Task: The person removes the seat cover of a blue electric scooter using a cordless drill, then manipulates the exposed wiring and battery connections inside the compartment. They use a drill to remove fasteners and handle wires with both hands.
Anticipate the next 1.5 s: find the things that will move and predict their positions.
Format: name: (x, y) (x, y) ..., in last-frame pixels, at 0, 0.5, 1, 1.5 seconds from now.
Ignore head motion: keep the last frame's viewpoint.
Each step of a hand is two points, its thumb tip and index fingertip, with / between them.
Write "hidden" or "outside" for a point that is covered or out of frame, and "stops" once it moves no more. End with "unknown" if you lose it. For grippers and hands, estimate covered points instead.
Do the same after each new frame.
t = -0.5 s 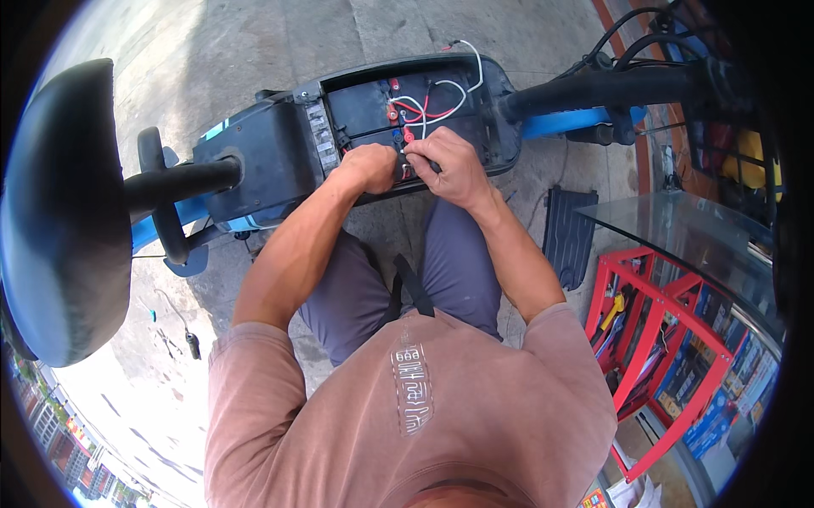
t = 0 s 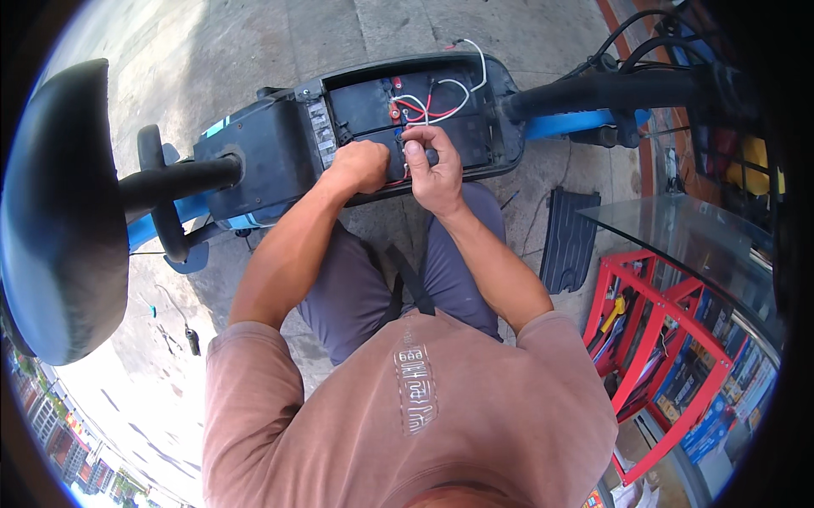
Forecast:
small black-handled hand tool: (429, 155) (419, 154) (410, 153) (407, 155)
left hand: (373, 175)/(375, 170) (382, 173)/(383, 169) (395, 160)/(407, 139) (407, 172)/(422, 151)
right hand: (406, 144)/(406, 136) (388, 151)/(389, 149) (412, 157)/(428, 146) (410, 161)/(426, 148)

